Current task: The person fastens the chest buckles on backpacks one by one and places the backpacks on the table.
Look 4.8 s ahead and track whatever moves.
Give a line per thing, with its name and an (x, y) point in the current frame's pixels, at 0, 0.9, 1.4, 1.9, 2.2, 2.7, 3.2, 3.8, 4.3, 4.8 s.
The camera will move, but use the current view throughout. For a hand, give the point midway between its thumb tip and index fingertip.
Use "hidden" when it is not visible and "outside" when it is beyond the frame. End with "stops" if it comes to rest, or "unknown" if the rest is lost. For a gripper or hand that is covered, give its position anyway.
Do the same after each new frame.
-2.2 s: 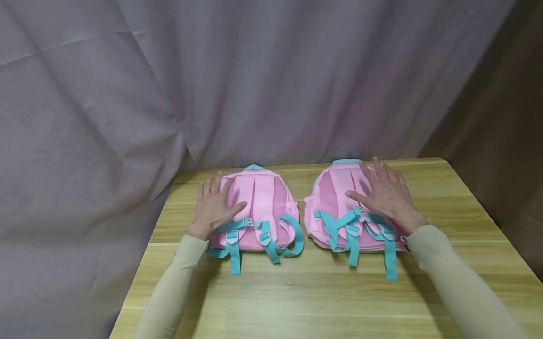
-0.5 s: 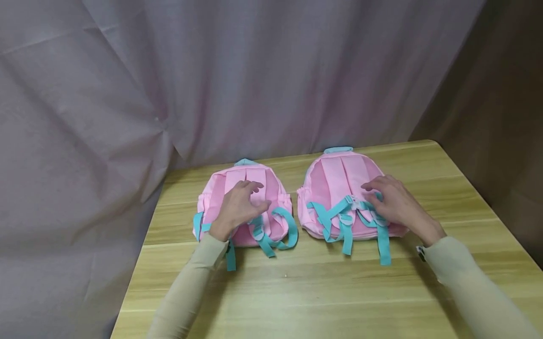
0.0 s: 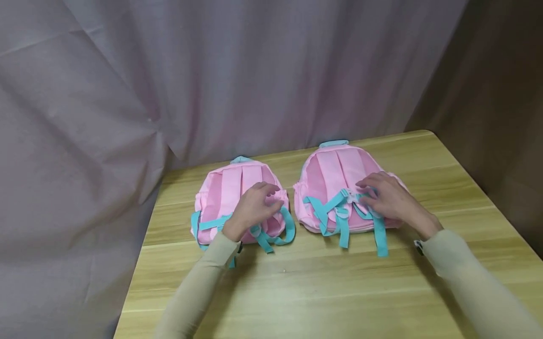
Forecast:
left hand: (289, 197) (329, 199) (343, 194) (353, 194) stops

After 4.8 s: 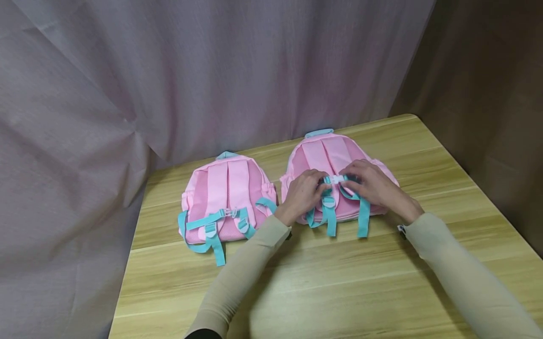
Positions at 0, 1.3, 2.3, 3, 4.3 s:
left hand: (337, 181) (339, 182) (334, 184) (317, 189) (238, 194)
right hand: (350, 179) (348, 180) (348, 183) (331, 179) (266, 204)

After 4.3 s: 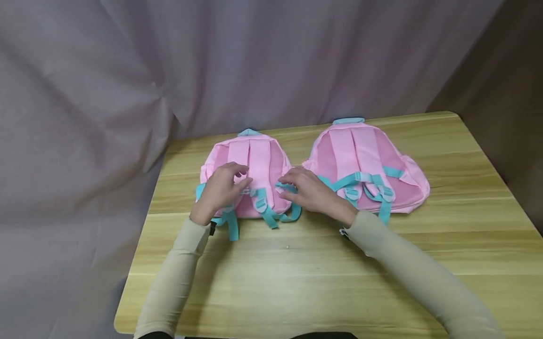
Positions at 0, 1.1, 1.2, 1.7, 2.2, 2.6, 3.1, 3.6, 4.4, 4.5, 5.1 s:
left hand: (260, 175) (248, 189) (247, 189) (245, 190) (244, 189) (242, 188) (243, 187) stops
right hand: (288, 188) (263, 193) (260, 192) (258, 194) (256, 191) (258, 186) stops

